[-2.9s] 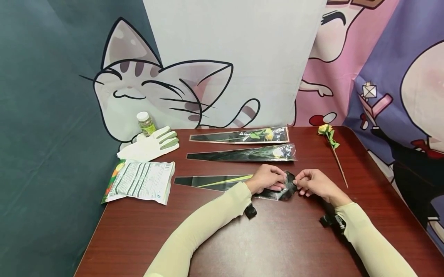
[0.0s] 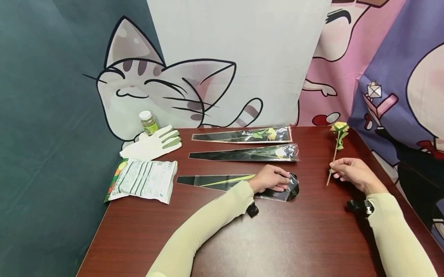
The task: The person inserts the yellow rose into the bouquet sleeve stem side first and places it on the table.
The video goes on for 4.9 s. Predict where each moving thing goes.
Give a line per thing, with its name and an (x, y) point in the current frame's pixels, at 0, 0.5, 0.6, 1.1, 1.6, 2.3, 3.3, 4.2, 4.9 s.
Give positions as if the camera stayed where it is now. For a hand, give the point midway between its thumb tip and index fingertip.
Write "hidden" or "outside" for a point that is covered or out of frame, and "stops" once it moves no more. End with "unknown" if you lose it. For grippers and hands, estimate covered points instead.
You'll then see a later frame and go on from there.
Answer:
yellow rose: (336, 149) (329, 147) (327, 147) (324, 149) (329, 151) (323, 152) (320, 154) (314, 157) (314, 158)
left hand: (292, 182) (292, 181) (292, 181) (293, 180) (295, 174) (296, 170) (294, 169) (296, 166) (298, 166)
right hand: (330, 167) (319, 166) (316, 166) (307, 167) (307, 167) (302, 168) (305, 164) (300, 166) (306, 163)

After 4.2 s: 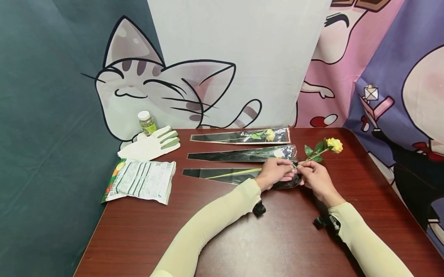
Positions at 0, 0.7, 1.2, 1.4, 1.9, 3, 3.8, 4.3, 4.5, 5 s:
yellow rose: (312, 158) (312, 159) (309, 160) (307, 160) (305, 160) (304, 164) (301, 164) (301, 165) (299, 166) (296, 165)

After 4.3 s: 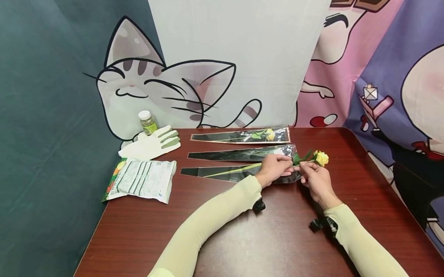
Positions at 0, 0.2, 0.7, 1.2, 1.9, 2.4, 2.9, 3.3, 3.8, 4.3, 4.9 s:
yellow rose: (300, 165) (298, 165) (296, 164) (295, 166) (291, 165) stops

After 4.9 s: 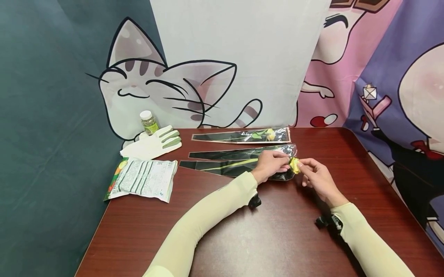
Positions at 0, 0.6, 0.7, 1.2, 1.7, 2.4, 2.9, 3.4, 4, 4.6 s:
yellow rose: (291, 165) (291, 167) (291, 167) (289, 171) (283, 175) (281, 175) (277, 176) (260, 170) stops
left hand: (291, 159) (291, 160) (292, 160) (291, 159) (294, 161) (292, 159) (291, 161) (269, 161) (262, 170) (259, 171)
right hand: (298, 164) (295, 165) (294, 166) (290, 168) (287, 171) (290, 164) (295, 164) (294, 163) (292, 168) (296, 176)

